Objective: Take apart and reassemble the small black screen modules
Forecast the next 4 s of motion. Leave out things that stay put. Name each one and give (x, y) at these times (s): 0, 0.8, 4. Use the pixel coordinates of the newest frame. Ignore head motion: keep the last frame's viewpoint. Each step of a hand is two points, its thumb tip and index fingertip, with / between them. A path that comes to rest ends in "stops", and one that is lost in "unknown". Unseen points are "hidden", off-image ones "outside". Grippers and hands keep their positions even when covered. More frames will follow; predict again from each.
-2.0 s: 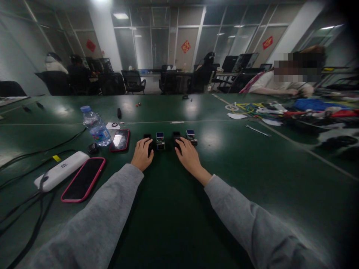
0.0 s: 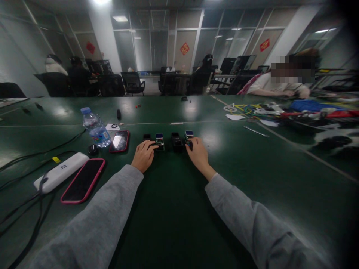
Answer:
circuit board with small screen: (190, 139) (189, 140) outside
left hand: (152, 151)/(158, 146) (150, 150)/(156, 146) (149, 161)/(145, 165)
right hand: (189, 145)/(189, 140) (188, 145)/(192, 138) (246, 158)/(247, 143)

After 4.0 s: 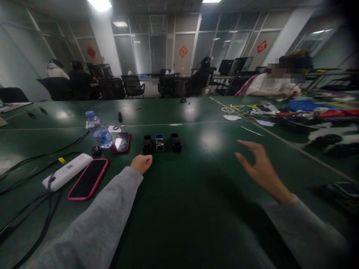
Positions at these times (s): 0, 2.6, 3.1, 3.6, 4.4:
black module casing: (176, 142) hidden hidden hidden (159, 165)
left hand: (150, 161)/(146, 164) (150, 163)/(148, 166) (150, 163)/(148, 166) (150, 163)/(148, 166) (147, 151)/(140, 155)

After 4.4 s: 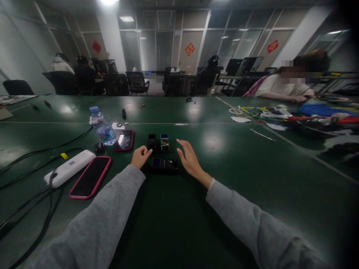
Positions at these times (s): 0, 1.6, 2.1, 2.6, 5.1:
black module casing: (152, 143) (152, 143) (152, 143) (172, 148) hidden
left hand: (152, 150)/(144, 154) (149, 149)/(149, 143) (149, 149)/(149, 143) (155, 149)/(159, 148) (160, 156)/(163, 157)

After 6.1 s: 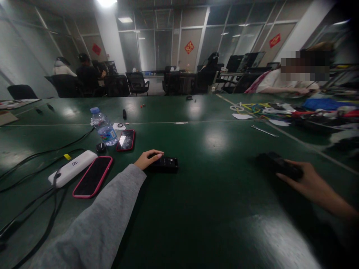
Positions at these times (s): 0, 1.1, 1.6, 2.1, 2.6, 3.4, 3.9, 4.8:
black module casing: hidden (173, 145) (174, 145) (176, 144) (182, 143) (182, 142) (181, 141) (177, 146)
black module casing: (166, 164) (166, 164) (171, 155) (166, 149) (164, 145) (160, 136) stops
left hand: (161, 155)/(163, 154) (165, 144)/(162, 138) (166, 151)/(163, 142) (162, 146)/(158, 139) (169, 154)/(172, 145) (180, 137)/(174, 137) (183, 141)/(172, 135) (175, 150)/(167, 139)

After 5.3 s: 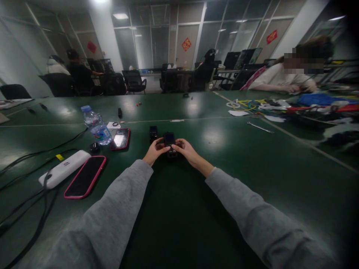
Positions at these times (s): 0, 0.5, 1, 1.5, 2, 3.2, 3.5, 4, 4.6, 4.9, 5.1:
black module casing: (170, 143) (169, 143) (168, 144) (171, 137) (193, 134) stops
circuit board with small screen: hidden hidden hidden (163, 144) (164, 143) (162, 143) (163, 140) (172, 137) (179, 132) stops
left hand: (169, 148)/(163, 138) (168, 145)/(167, 142) (165, 143)/(166, 142) (161, 139)/(166, 142) (163, 141)/(166, 142) (161, 139)/(166, 141) (158, 138)/(165, 141) (159, 139)/(166, 141) (160, 139)/(167, 140) (151, 137)/(156, 136) (140, 139)/(144, 136)
right hand: (173, 146)/(176, 142) (172, 144)/(173, 141) (165, 153)/(171, 137) (171, 146)/(176, 130) (191, 138)/(197, 129) (164, 151)/(167, 137) (168, 149)/(168, 137) (175, 144)/(177, 134) (178, 139)/(184, 132) (173, 137)/(179, 127) (157, 144)/(159, 131)

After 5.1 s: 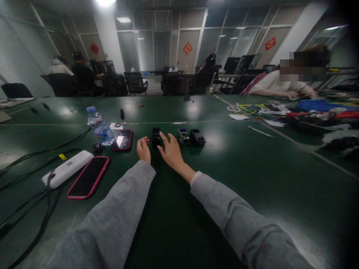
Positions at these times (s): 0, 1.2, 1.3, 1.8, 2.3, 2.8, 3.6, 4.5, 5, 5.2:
black module casing: (156, 136) (161, 139) (161, 138) (161, 138) (155, 138) (154, 139) (154, 140) (155, 138) (167, 135) (167, 137)
left hand: (144, 140)/(148, 137) (152, 142)/(154, 140) (152, 142)/(154, 140) (152, 142)/(154, 140) (155, 139)/(147, 136) (156, 141)/(147, 136) (146, 135)/(150, 136) stops
right hand: (160, 146)/(162, 133) (161, 146)/(164, 141) (162, 145)/(166, 141) (162, 145)/(166, 142) (156, 147)/(160, 143) (155, 149)/(160, 135) (154, 149)/(157, 136) (156, 147)/(161, 133) (166, 140)/(172, 134) (167, 142)/(172, 137)

